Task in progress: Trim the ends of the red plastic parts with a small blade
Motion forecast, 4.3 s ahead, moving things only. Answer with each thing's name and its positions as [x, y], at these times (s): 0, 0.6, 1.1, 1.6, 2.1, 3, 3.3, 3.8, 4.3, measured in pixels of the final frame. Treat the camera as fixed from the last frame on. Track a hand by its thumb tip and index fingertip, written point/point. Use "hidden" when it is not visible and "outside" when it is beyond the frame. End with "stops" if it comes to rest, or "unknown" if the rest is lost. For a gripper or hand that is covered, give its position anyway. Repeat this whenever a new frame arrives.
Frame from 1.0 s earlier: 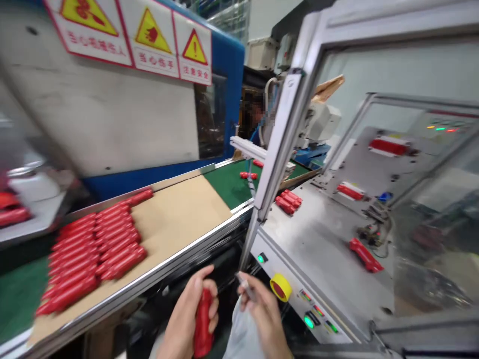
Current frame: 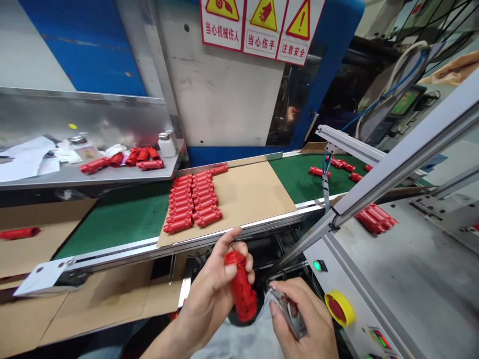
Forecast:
red plastic tube part: [241, 286] [260, 274] [264, 279] [265, 289] [262, 294] [261, 301] [264, 303] [263, 300] [262, 295]
small metal trimming tool: [287, 311] [308, 300] [302, 306] [297, 295] [294, 293] [293, 295] [292, 291] [292, 289] [302, 302]
left hand: [237, 258]/[241, 233] [260, 272]/[248, 246] [266, 288]/[274, 254] [265, 293]/[282, 260] [266, 297]/[286, 271] [266, 290]/[279, 272] [268, 290]/[282, 272] [265, 287]/[277, 270] [264, 281]/[276, 267]
right hand: [277, 303]/[273, 290] [285, 300]/[288, 296] [279, 298]/[276, 282] [279, 290]/[271, 282] [276, 295]/[269, 287] [281, 303]/[266, 293] [279, 297]/[266, 293] [272, 291]/[266, 295] [283, 301]/[276, 281]

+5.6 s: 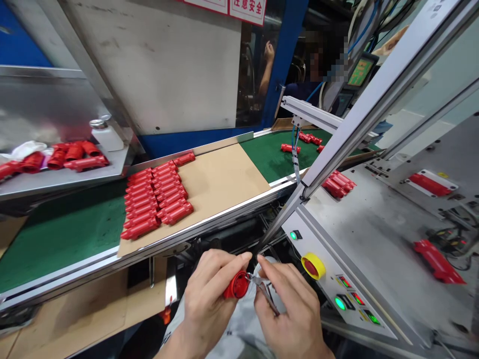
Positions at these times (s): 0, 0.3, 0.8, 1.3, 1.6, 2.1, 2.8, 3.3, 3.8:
red plastic tube part: [237, 285] [239, 285] [237, 281] [235, 281] [236, 284] [244, 266] [246, 273] [247, 274] [245, 278]
small metal trimming tool: [263, 288] [266, 287] [265, 285] [266, 287] [266, 288] [269, 281] [268, 276] [263, 268] [263, 266]
left hand: [235, 268]/[250, 257] [236, 268]/[250, 257] [235, 266]/[249, 253] [236, 266]/[249, 254] [232, 267]/[247, 256] [236, 271]/[244, 238] [241, 277]/[251, 249] [239, 276]/[251, 247] [240, 278]/[248, 246]
right hand: [267, 284]/[259, 257] [268, 281]/[261, 256] [261, 276]/[255, 259] [267, 282]/[262, 256] [269, 282]/[260, 257] [271, 281]/[267, 247] [271, 274]/[268, 241] [271, 271]/[271, 241] [278, 270]/[270, 239]

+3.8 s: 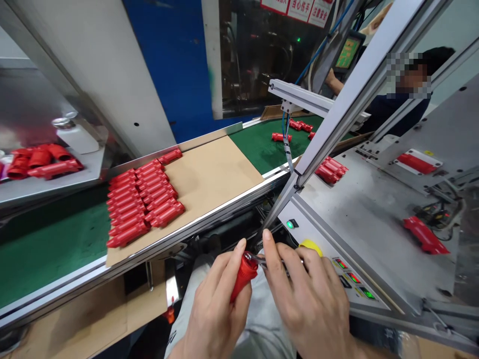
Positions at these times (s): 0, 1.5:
red plastic tube part: [243, 274] [243, 284]

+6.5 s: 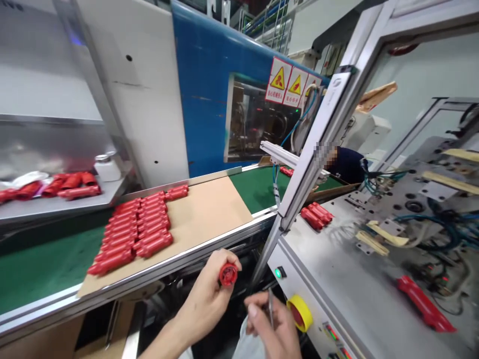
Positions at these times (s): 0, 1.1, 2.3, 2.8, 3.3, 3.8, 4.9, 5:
red plastic tube part: [228, 275] [197, 321] [204, 304] [206, 308] [203, 317] [199, 327] [201, 336] [201, 335]
small metal trimming tool: [271, 308] [223, 327] [237, 325] [251, 317] [235, 312] [230, 312] [212, 315] [212, 314]
left hand: [229, 274]/[239, 271] [200, 306]/[204, 318] [203, 291]/[214, 284] [208, 309]/[220, 291] [207, 308]/[216, 304] [208, 331]/[211, 336] [205, 335]/[218, 307] [204, 334]/[218, 306]
right hand: [252, 300]/[244, 300] [198, 314]/[192, 312] [213, 309]/[212, 332] [233, 310]/[236, 287] [210, 308]/[207, 306] [207, 312]/[201, 309] [223, 311]/[219, 279] [224, 309]/[218, 279]

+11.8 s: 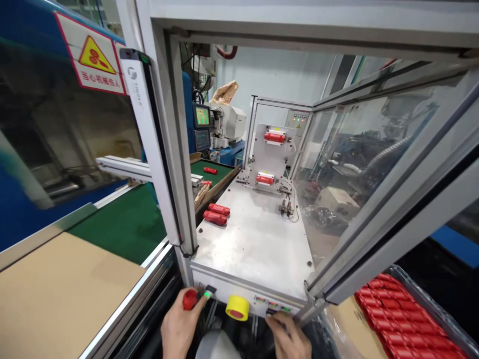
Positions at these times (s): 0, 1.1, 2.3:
red plastic tube part: [190, 299] outside outside
left hand: [204, 295]/[195, 296] outside outside

